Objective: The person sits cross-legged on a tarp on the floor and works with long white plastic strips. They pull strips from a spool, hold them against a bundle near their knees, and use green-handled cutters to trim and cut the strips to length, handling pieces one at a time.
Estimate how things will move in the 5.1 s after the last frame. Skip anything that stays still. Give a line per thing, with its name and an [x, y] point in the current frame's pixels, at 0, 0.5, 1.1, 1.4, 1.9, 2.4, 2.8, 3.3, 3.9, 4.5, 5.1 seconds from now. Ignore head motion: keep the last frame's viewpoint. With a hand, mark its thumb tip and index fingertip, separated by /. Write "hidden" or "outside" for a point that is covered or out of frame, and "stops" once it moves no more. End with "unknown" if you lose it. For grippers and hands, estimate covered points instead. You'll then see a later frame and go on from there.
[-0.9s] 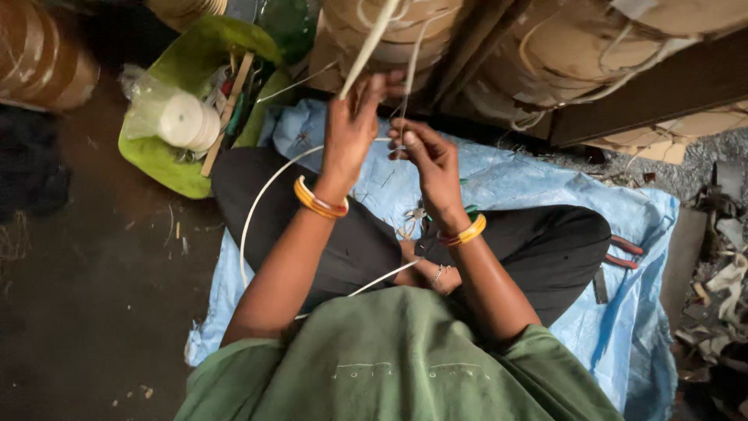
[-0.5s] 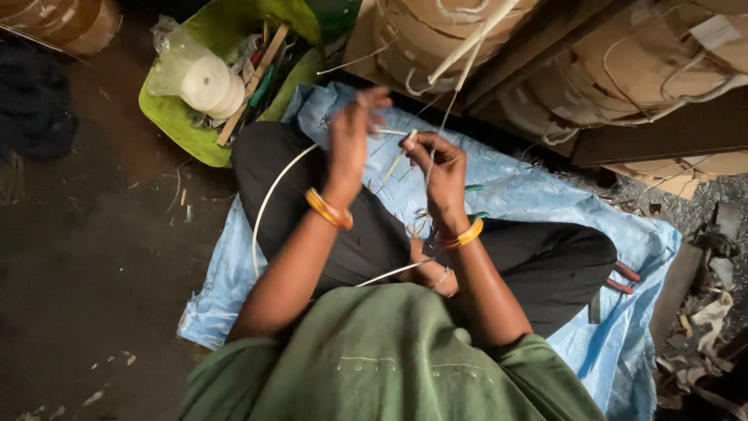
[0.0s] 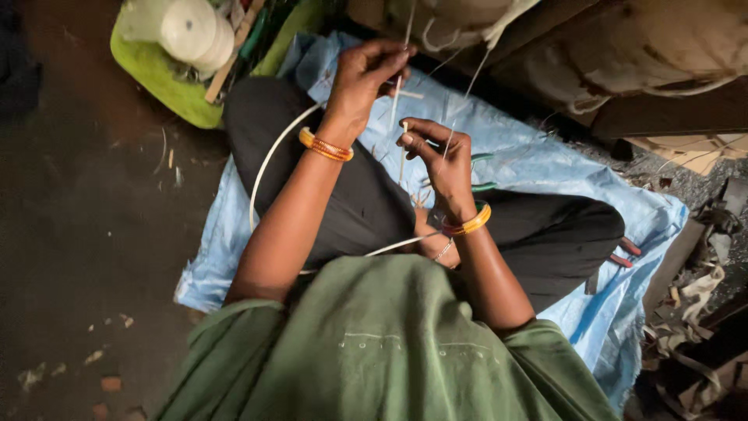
short white sleeve tube: [403, 152] [395, 164] [400, 150] [412, 95] [416, 65] [409, 59] [416, 15] outside hidden hidden hidden
thin bare wire lead: [408, 35] [403, 65] [405, 62] [412, 37] [414, 27] [407, 45] [410, 62] [414, 69] [465, 76] [476, 53] [466, 54]
wire lead with white sleeve: [483, 63] [483, 63] [483, 63] [483, 63] [483, 63] [483, 63] [483, 63] [483, 63] [499, 33] [509, 8] [489, 32]
left hand: [404, 57]/[410, 52] [408, 63]/[413, 58] [409, 64]/[417, 61] [409, 63]/[421, 57] [415, 48]/[422, 47] [420, 36]/[419, 28] [420, 34]/[420, 43] [417, 41]/[421, 47] [484, 38]/[481, 31] [503, 11]/[484, 22] [434, 38]/[438, 26]
right hand: [404, 136]/[403, 124] [394, 151]/[391, 141] [404, 131]/[400, 122] [419, 72]/[413, 67] [412, 79]/[408, 78] [405, 86]/[400, 90] [411, 84]/[404, 94] [412, 84]/[411, 96] [491, 54]/[473, 45] [470, 49]/[464, 40] [480, 40]/[481, 28]

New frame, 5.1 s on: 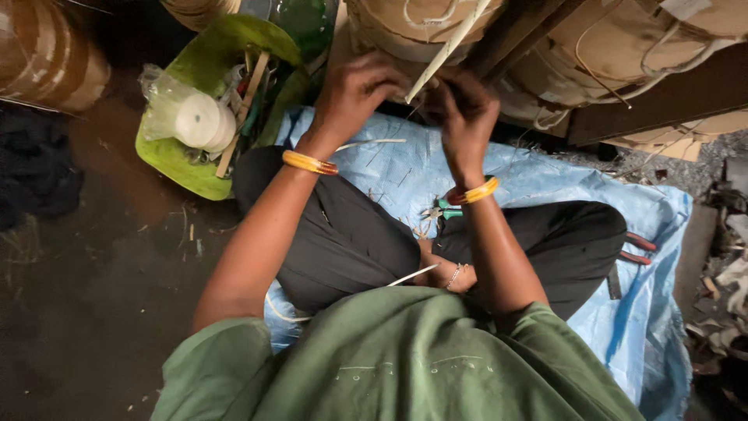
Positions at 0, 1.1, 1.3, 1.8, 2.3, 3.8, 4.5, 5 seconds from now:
thin bare wire lead: [418, 103] [402, 114] [409, 107] [435, 76] [437, 112] [446, 110] [443, 100] [446, 99]
wire lead with white sleeve: [434, 82] [440, 61] [436, 61] [458, 51] [456, 64] [459, 62] stops
left hand: [398, 92]/[399, 82] [413, 51]/[430, 49] [415, 52]/[430, 48] [420, 62]/[435, 51] [425, 59]/[441, 50] [432, 62]/[442, 53] stops
right hand: [437, 86]/[436, 76] [443, 69]/[432, 73] [440, 71]/[433, 68] [444, 75]/[445, 72] [451, 102]/[460, 111] [456, 91]/[455, 85] [460, 87]/[462, 78] [461, 86]/[458, 86]

